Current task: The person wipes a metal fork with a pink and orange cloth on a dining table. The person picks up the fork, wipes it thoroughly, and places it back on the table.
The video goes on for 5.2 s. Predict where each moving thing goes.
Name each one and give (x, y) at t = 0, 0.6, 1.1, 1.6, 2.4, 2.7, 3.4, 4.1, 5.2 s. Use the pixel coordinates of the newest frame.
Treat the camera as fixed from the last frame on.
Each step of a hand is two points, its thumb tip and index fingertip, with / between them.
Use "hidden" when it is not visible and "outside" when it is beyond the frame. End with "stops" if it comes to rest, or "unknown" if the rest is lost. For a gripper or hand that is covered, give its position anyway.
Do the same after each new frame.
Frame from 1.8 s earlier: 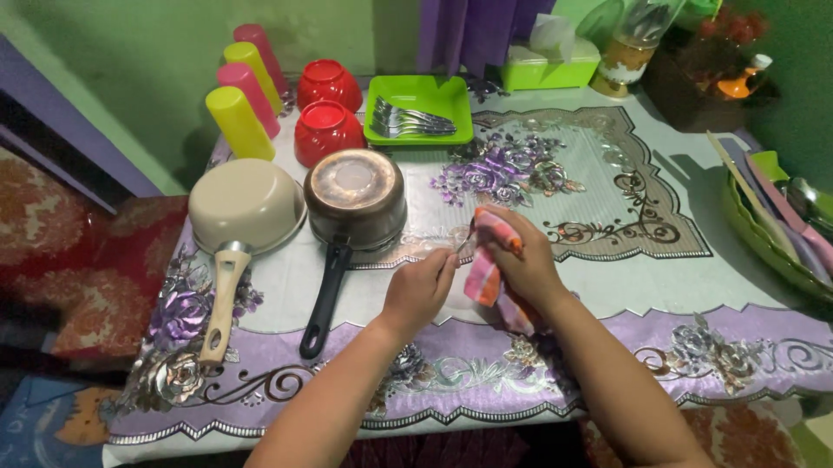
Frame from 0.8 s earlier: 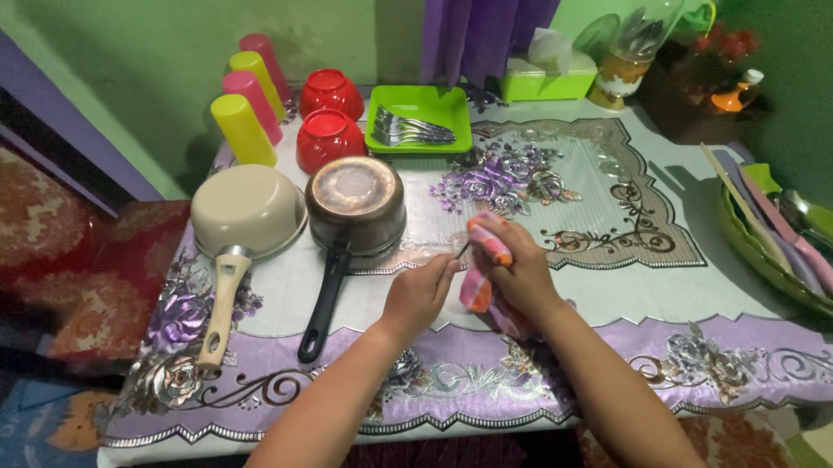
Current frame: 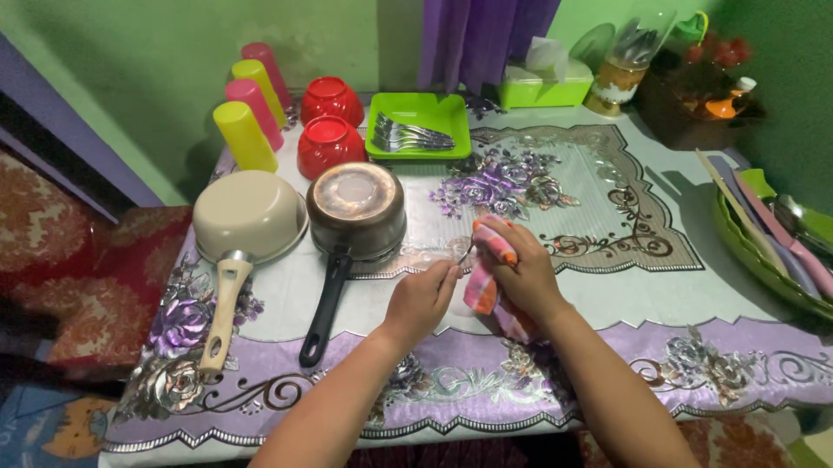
metal fork: (463, 256) (459, 259) (464, 256) (465, 253) (470, 259) (465, 258) (463, 264) (461, 263) (451, 235)
pink and orange cloth: (487, 273) (484, 284) (488, 280) (495, 265) (496, 272) (492, 275) (473, 266) (485, 256) (523, 237)
left hand: (457, 271)/(457, 276) (454, 271)/(454, 278) (456, 270)/(457, 275) (458, 268)/(461, 273) (464, 274)/(464, 277) (457, 272)/(455, 278) (459, 268)/(468, 278) (459, 269)/(464, 283) (437, 249)/(448, 271)
right hand: (490, 264)/(483, 221) (473, 270)/(467, 231) (479, 263)/(476, 227) (491, 253)/(491, 213) (495, 247)/(488, 225) (486, 258)/(484, 230) (474, 270)/(472, 238) (485, 255)/(482, 235) (532, 221)/(580, 193)

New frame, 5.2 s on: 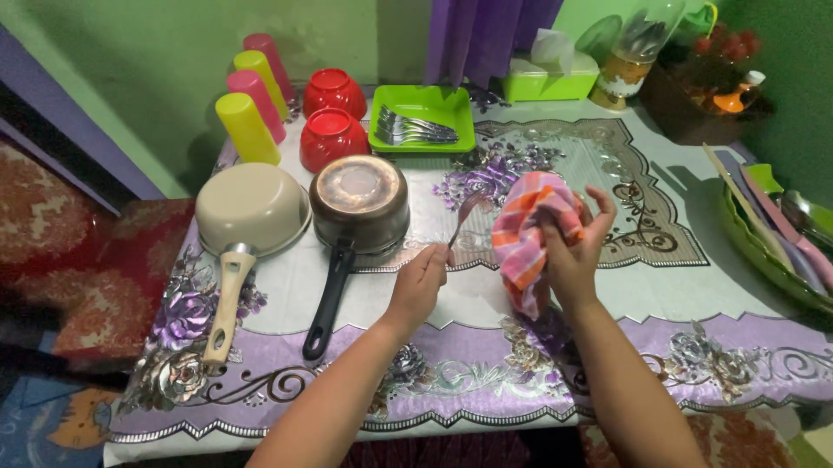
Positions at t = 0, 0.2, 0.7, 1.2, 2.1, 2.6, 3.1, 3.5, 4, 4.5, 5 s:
metal fork: (456, 234) (453, 235) (459, 244) (460, 248) (462, 243) (456, 246) (463, 245) (464, 248) stops
pink and orange cloth: (528, 237) (513, 246) (491, 253) (488, 256) (491, 252) (483, 256) (493, 258) (500, 260) (508, 269) stops
left hand: (442, 248)/(453, 270) (445, 251)/(450, 260) (454, 258)/(454, 262) (456, 259)/(460, 264) (452, 258)/(459, 267) (451, 258)/(456, 266) (453, 261)/(459, 268) stops
right hand: (538, 220)/(588, 191) (517, 243)/(542, 202) (475, 265)/(476, 226) (470, 268)/(475, 224) (480, 259)/(489, 216) (467, 275)/(470, 230) (485, 262)/(501, 217) (507, 253)/(514, 217) (508, 248)/(508, 217) (505, 245)/(501, 218) (506, 239)/(504, 215)

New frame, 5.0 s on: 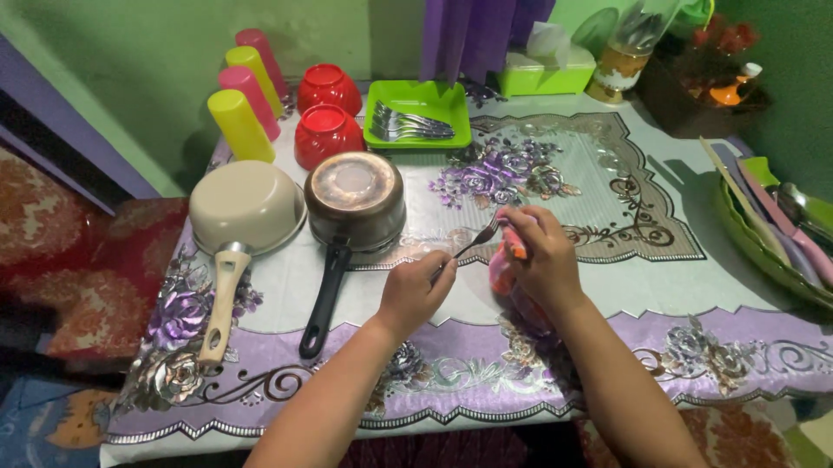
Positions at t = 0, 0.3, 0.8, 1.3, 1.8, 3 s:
left hand: (455, 264)/(454, 270) (459, 271)/(455, 271) (456, 259)/(458, 247) stops
right hand: (505, 237)/(503, 212) (509, 234)/(510, 210) (502, 238)/(507, 216) (503, 241)/(507, 220) (499, 242)/(499, 222) (493, 255)/(497, 220)

